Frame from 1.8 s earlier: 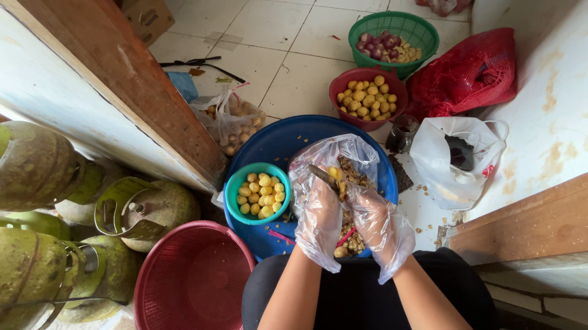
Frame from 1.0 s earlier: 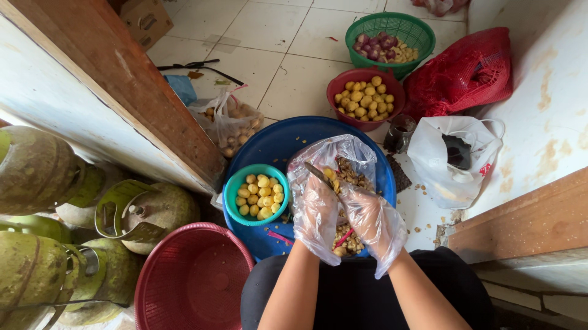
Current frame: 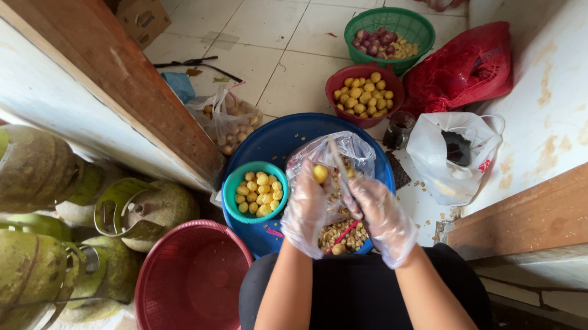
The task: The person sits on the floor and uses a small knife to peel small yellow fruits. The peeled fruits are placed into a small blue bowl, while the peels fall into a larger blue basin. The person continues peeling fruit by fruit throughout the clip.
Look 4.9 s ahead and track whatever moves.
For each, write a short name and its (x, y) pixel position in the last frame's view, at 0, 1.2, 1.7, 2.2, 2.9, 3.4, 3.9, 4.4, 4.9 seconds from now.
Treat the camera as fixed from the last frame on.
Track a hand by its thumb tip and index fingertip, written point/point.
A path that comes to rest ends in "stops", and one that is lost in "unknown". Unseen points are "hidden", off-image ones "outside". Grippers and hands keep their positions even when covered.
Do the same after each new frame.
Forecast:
small knife: (341, 167) hidden hidden hidden (347, 176) (328, 178) (310, 181) (316, 178) (315, 180)
small yellow-brown fruit: hidden hidden hidden hidden (307, 188) (317, 181) (324, 185) (329, 191) (329, 190)
left hand: (305, 161)/(326, 169) (297, 218)/(298, 220) (301, 223)/(301, 224) (251, 190)/(257, 193) (291, 172)/(307, 181) (310, 179)/(316, 180) (309, 177)/(324, 175) (319, 185)/(333, 193) (318, 189)/(320, 182)
right hand: (355, 186)/(347, 205) (357, 198)/(363, 208) (357, 201)/(361, 206) (363, 192)/(365, 192) (358, 186)/(347, 193) (350, 201)/(348, 188) (337, 203)/(337, 193) (342, 206)/(340, 203) (340, 205)/(339, 201)

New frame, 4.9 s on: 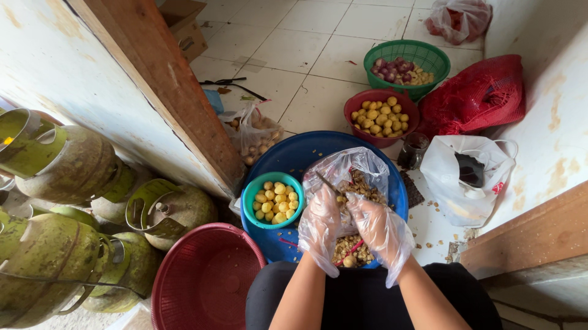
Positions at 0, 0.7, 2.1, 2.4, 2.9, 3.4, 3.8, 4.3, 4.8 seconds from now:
left hand: (331, 196)/(333, 191) (327, 188)/(339, 188) (329, 180)/(341, 185) (330, 181)/(340, 183) (328, 186)/(339, 183) (322, 180)/(335, 174) (328, 179)/(341, 176) (329, 182)/(341, 185) (330, 179)/(344, 186)
right hand: (351, 207)/(350, 205) (349, 209)/(348, 207) (352, 208)/(350, 198) (349, 210)/(350, 202) (353, 210)/(352, 201) (349, 212)/(343, 201) (353, 208)/(349, 205) (352, 210)/(348, 202) (352, 202)/(352, 191)

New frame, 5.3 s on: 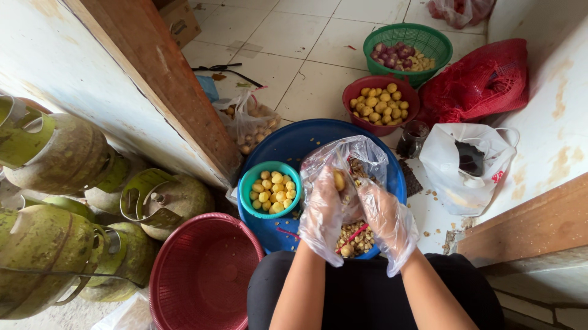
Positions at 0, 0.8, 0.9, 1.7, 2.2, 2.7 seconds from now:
small knife: (354, 179) (319, 183) (319, 183) (323, 181) (327, 179) (329, 178)
right hand: (362, 191)/(359, 187) (345, 205)/(343, 191) (347, 204)/(340, 191) (347, 200)/(341, 188) (350, 199)/(345, 193) (348, 196)/(344, 186)

